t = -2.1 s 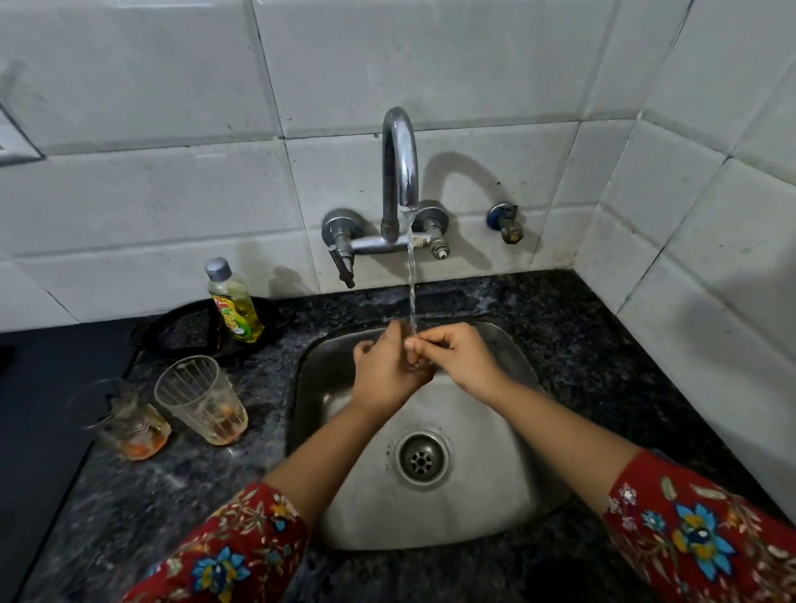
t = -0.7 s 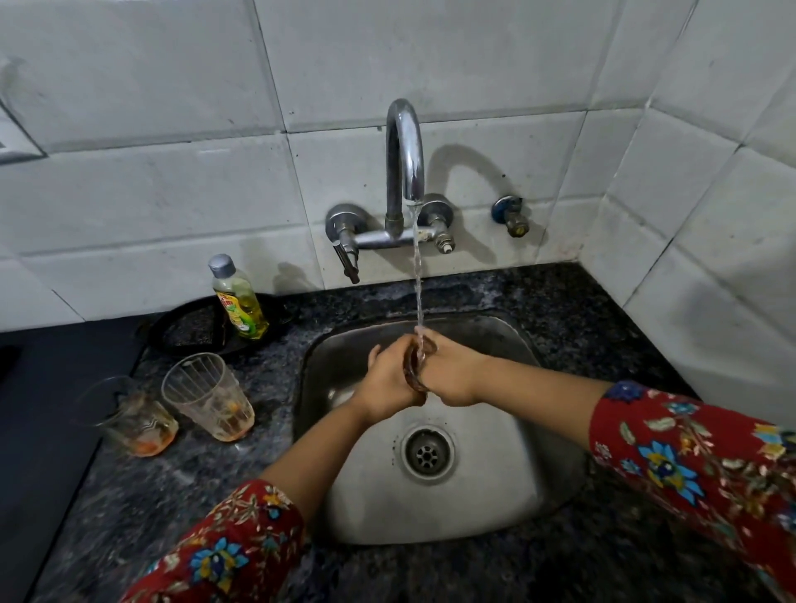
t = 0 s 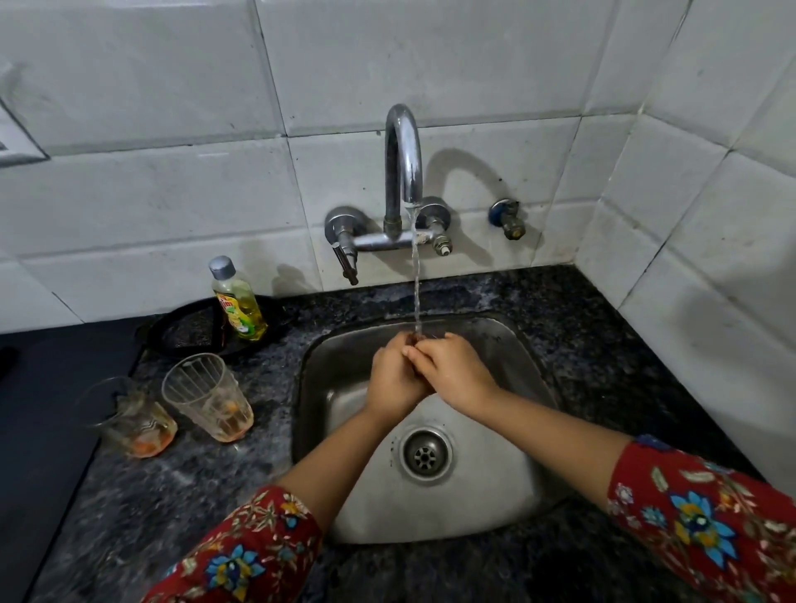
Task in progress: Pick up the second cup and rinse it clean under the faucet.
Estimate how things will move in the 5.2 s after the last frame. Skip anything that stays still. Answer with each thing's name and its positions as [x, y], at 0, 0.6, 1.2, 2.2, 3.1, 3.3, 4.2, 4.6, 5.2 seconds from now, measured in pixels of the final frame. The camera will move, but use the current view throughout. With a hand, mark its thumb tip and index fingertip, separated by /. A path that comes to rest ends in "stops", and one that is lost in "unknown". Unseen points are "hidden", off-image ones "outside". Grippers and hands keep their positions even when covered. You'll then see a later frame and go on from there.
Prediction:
short clear patterned glass: [417, 348] [403, 408] [411, 362] [408, 345] [432, 363] [427, 370] [410, 351] [404, 351] [426, 359]
left hand: [437, 369]/[428, 348] [391, 366]/[421, 398] [387, 331]/[425, 346] [429, 323]/[419, 336] [444, 333]/[444, 344] [447, 350]/[441, 343] [418, 387]/[428, 338] [414, 384]/[422, 342] [425, 402]/[423, 354]
right hand: [406, 347]/[414, 367] [420, 387]/[406, 384] [432, 338]/[415, 338] [395, 379]/[402, 360] [410, 383]/[429, 366] [412, 404]/[421, 365] [449, 366]/[410, 367] [431, 358]/[416, 368] [407, 370]/[424, 346]

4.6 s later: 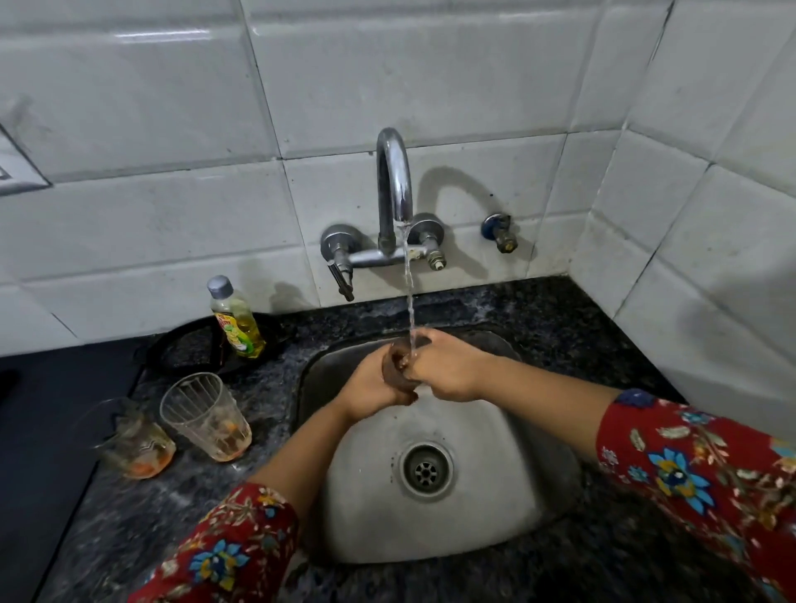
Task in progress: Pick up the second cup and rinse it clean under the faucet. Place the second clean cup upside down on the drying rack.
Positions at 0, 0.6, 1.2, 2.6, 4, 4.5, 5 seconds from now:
short clear patterned glass: [400, 366] [423, 373] [445, 356] [414, 387] outside outside outside
left hand: [411, 399]/[419, 356] [422, 417]/[420, 368] [370, 309]/[325, 268] [365, 408]/[368, 398] outside outside outside
right hand: [427, 373]/[413, 382] [403, 385]/[420, 361] [434, 388]/[446, 343] [415, 427]/[405, 371] outside outside outside

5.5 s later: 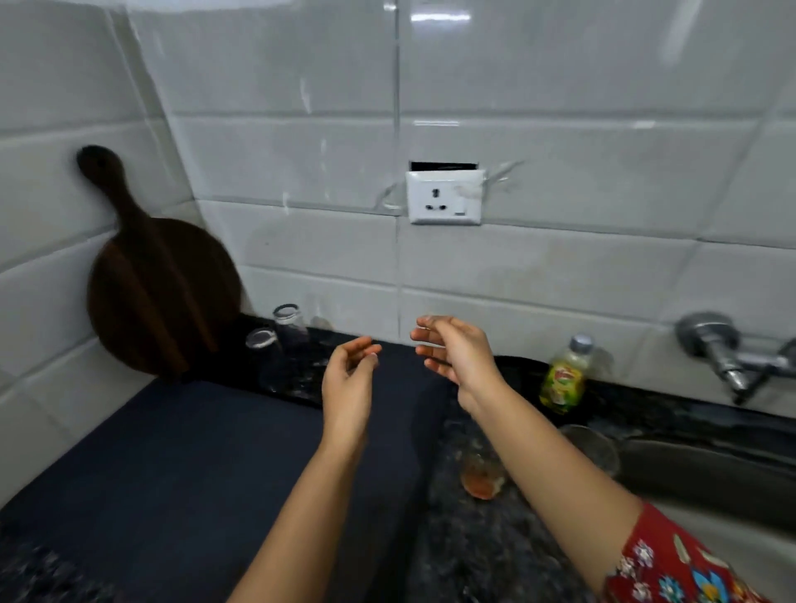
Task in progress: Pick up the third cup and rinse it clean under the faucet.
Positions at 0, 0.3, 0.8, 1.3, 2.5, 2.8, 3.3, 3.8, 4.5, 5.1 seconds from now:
tall clear ribbed glass: [588, 458] [588, 458] [569, 475] [693, 496] outside outside [779, 524] [795, 533] outside outside
left hand: [370, 355]/[371, 338] [519, 406]/[518, 386] [572, 505]/[564, 486] [607, 479]/[603, 457] [748, 411]/[711, 413] outside [784, 564]/[785, 514] [784, 572]/[791, 523] outside outside
right hand: [425, 323]/[417, 324] [587, 375]/[584, 380] [570, 513]/[578, 440] [682, 481]/[677, 469] outside outside outside/[778, 533] outside outside outside

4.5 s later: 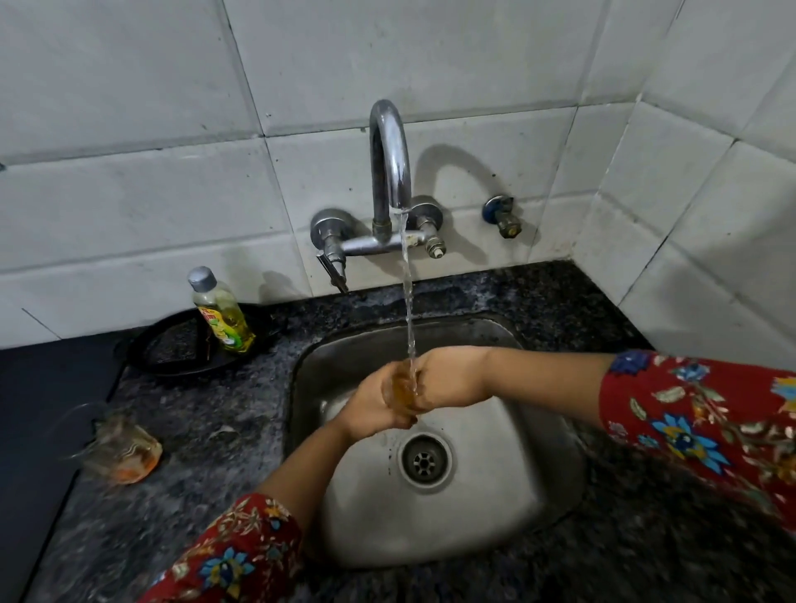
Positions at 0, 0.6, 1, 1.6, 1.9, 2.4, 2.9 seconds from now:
tall clear ribbed glass: [400, 389] [396, 387] [401, 394] [387, 420] [376, 432] [396, 379] [402, 377]
left hand: [415, 419]/[418, 368] [411, 419]/[407, 378] [417, 429]/[419, 377] [379, 455]/[382, 402] [364, 455]/[373, 411] [412, 411]/[410, 360] [418, 392]/[409, 361]
right hand: [427, 393]/[419, 396] [421, 410]/[415, 408] [425, 405]/[413, 400] [413, 448]/[383, 430] [408, 447]/[390, 433] [420, 386]/[413, 385] [410, 407]/[419, 416]

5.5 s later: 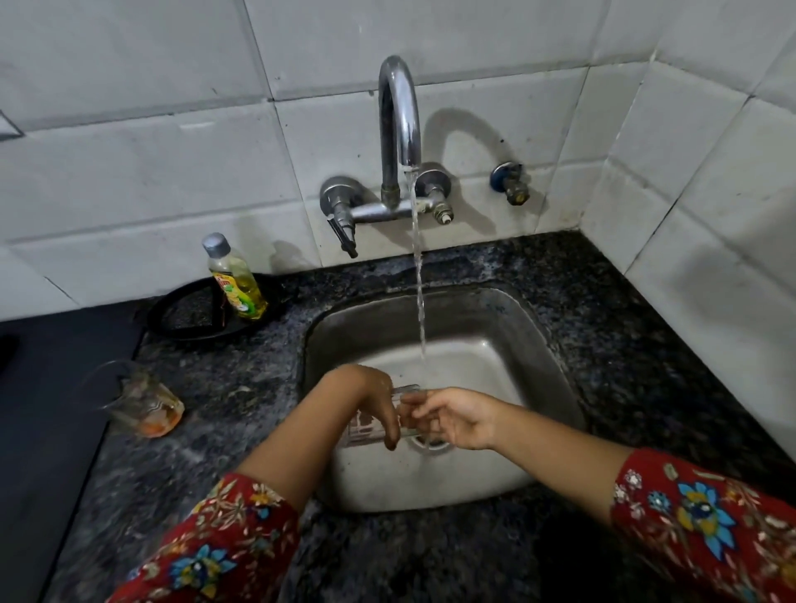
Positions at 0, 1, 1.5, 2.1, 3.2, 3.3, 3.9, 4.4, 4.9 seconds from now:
tall clear ribbed glass: [383, 416] [413, 334] [415, 339] [421, 320] [394, 391] [401, 384] [415, 332] [426, 337] [412, 325]
left hand: [397, 444]/[384, 418] [439, 349]/[442, 324] [444, 344]/[438, 320] [442, 337]/[438, 301] [409, 345]/[417, 362] [393, 340]/[421, 366] [408, 284]/[409, 310] [434, 307]/[433, 298] [404, 285]/[419, 301]
right hand: [414, 403]/[394, 404] [417, 302]/[423, 316] [417, 298]/[424, 313] [410, 296]/[416, 316] [420, 341]/[415, 356] [419, 365]/[414, 373] [436, 379]/[444, 349] [421, 382]/[408, 347] [398, 356]/[411, 336]

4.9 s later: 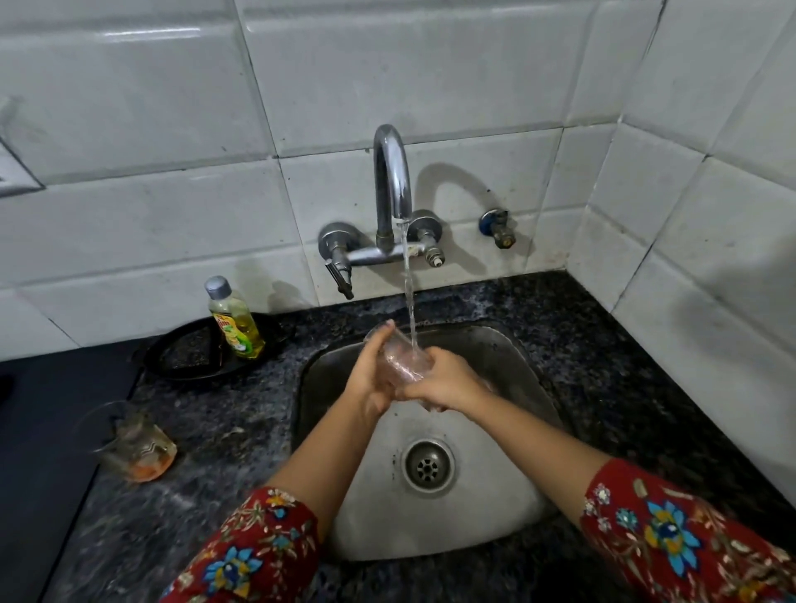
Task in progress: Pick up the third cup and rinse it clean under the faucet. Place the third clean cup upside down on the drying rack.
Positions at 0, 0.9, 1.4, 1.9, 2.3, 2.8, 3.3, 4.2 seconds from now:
tall clear ribbed glass: [405, 364] [427, 393] [424, 365] [428, 372] [435, 387] [459, 382] [437, 383] [358, 342]
left hand: [397, 326]/[412, 341] [435, 361]/[434, 351] [414, 320]/[398, 312] [374, 305]/[332, 266] [382, 346]/[365, 328] [391, 384]/[388, 372] [445, 428]/[422, 352] [342, 379]/[309, 343]
right hand: [392, 395]/[405, 375] [407, 421]/[406, 392] [398, 375]/[406, 348] [410, 404]/[414, 361] [441, 421]/[432, 365] [460, 384]/[433, 358] [451, 415]/[440, 357] [340, 347]/[353, 318]

